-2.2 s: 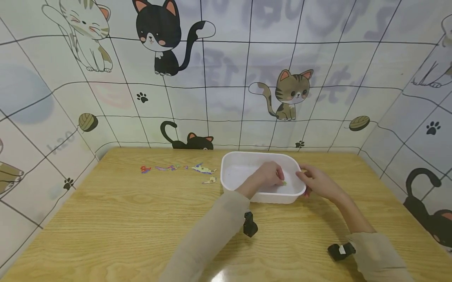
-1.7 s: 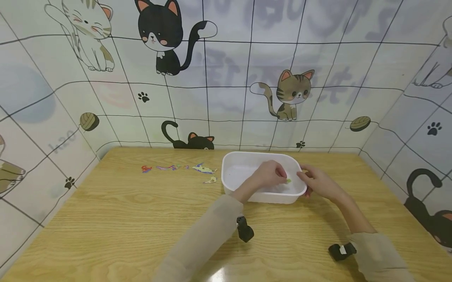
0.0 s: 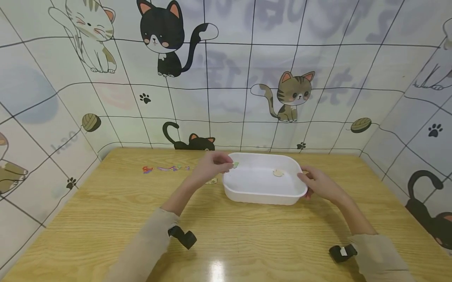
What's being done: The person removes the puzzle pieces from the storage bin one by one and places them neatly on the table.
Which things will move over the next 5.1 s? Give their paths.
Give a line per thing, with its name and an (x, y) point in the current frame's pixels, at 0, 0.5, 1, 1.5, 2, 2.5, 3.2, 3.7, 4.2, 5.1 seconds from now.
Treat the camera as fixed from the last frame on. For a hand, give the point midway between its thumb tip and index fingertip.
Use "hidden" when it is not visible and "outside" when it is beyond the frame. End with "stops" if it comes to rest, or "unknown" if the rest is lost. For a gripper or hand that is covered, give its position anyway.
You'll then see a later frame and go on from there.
small green puzzle piece: (235, 164) (214, 170) (201, 178) (198, 180) stops
left hand: (235, 165) (213, 171) (201, 178) (198, 179) (197, 176) (206, 165) (236, 160) (259, 164) (273, 167) (281, 173)

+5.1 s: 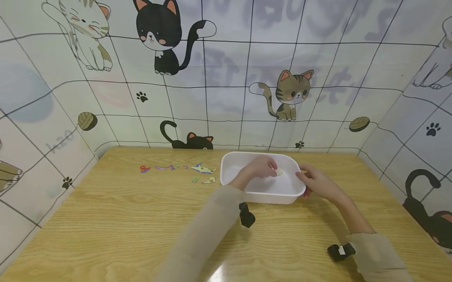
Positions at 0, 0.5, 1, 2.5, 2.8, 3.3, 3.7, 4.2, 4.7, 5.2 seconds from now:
cream patterned puzzle piece: (278, 172) (277, 175) (279, 171) (264, 164) (251, 161) (225, 163) (208, 165) (194, 169) (186, 176) (185, 178)
left hand: (279, 172) (279, 176) (282, 170) (263, 162) (250, 160) (224, 162) (208, 165) (193, 171) (185, 176) (183, 178)

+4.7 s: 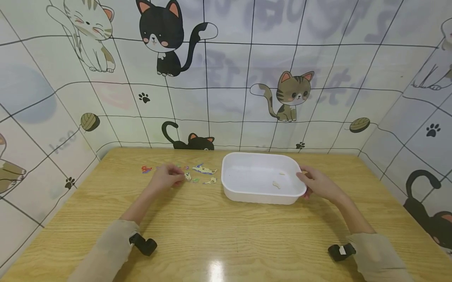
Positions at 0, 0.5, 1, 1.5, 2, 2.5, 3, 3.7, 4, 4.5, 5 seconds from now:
left hand: (186, 176) (184, 178) (183, 176) (192, 168) (214, 163) (237, 163) (259, 170) (279, 176) (280, 177) (278, 181) (279, 182)

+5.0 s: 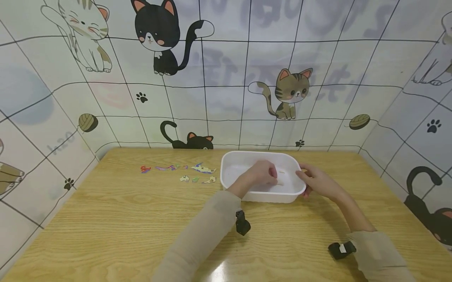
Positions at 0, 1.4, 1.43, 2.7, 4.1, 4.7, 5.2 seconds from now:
small purple puzzle piece: (280, 183) (283, 181) (283, 180) (268, 168) (209, 165) (185, 169) (176, 176)
left hand: (279, 181) (282, 178) (282, 178) (270, 165) (210, 161) (186, 166) (176, 171)

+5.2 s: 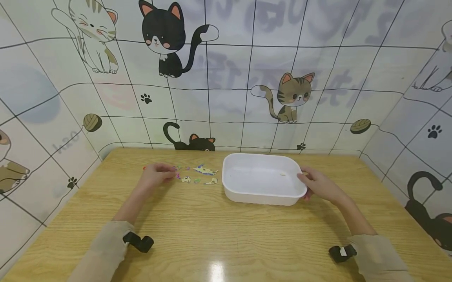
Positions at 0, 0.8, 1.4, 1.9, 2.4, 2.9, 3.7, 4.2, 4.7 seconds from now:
left hand: (178, 172) (176, 176) (176, 172) (190, 167) (212, 163) (239, 164) (268, 165) (282, 169) (286, 171)

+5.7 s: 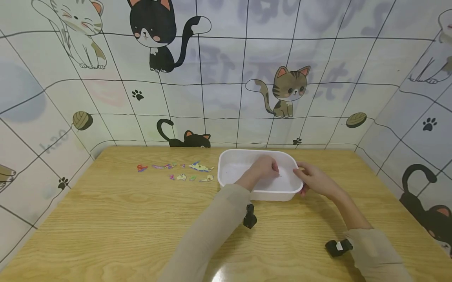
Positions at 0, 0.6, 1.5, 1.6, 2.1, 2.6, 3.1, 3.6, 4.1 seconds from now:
tiny pale pink puzzle piece: hidden (280, 177) (282, 175) (282, 174) (283, 173) (284, 174) (286, 175) (281, 171) (269, 167)
left hand: (280, 174) (281, 173) (282, 177) (282, 177) (284, 172) (285, 174) (288, 174) (283, 170) (270, 167)

